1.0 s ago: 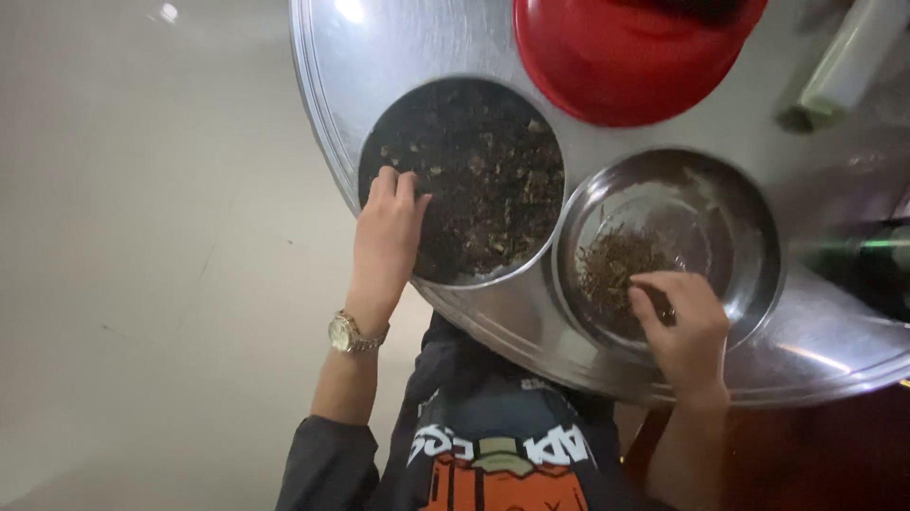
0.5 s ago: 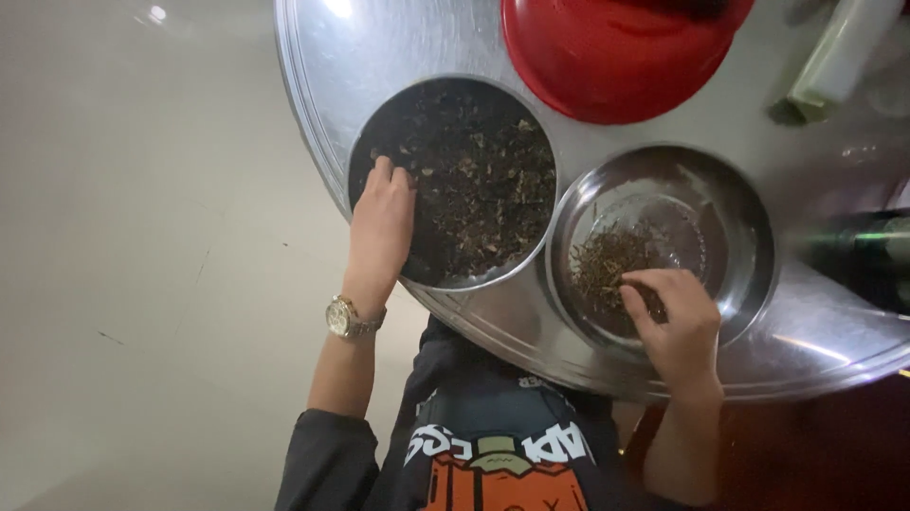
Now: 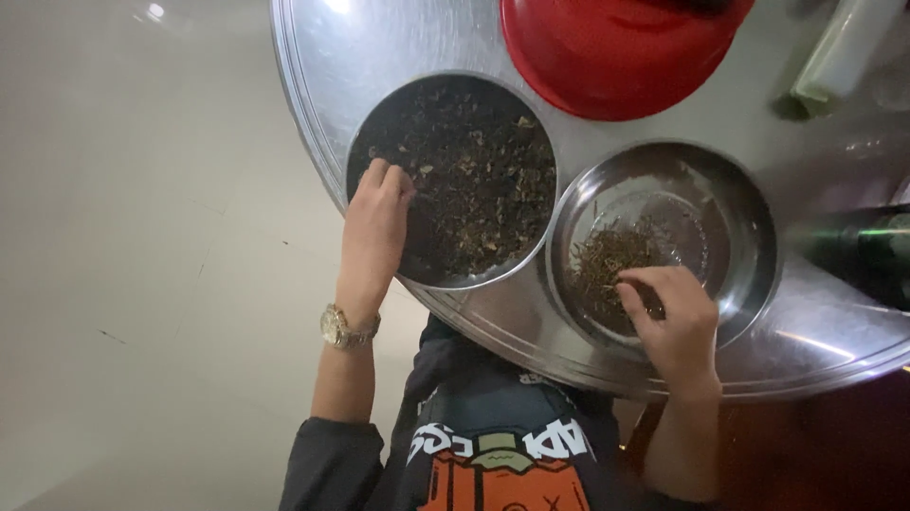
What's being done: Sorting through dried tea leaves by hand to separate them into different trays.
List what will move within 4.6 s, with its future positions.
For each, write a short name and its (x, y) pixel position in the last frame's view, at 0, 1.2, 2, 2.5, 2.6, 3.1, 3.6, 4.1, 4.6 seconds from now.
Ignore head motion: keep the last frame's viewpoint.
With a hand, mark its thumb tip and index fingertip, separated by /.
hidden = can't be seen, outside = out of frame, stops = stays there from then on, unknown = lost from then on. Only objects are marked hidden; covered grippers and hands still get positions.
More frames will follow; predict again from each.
left hand: (412, 194)/(405, 195) (533, 270)/(543, 262) (458, 225)/(442, 223) (469, 212)/(482, 175) (458, 206)/(472, 182) (455, 197)/(480, 151) (502, 222)/(524, 194) (517, 234)/(533, 194) (491, 260)/(515, 208)
right hand: (616, 281)/(620, 281) (609, 288)/(615, 289) (630, 282)/(637, 295) (625, 286)/(634, 292) (623, 287)/(632, 292) (621, 291)/(630, 295) (625, 291)/(635, 294) (642, 288)/(649, 291) (629, 288)/(636, 290)

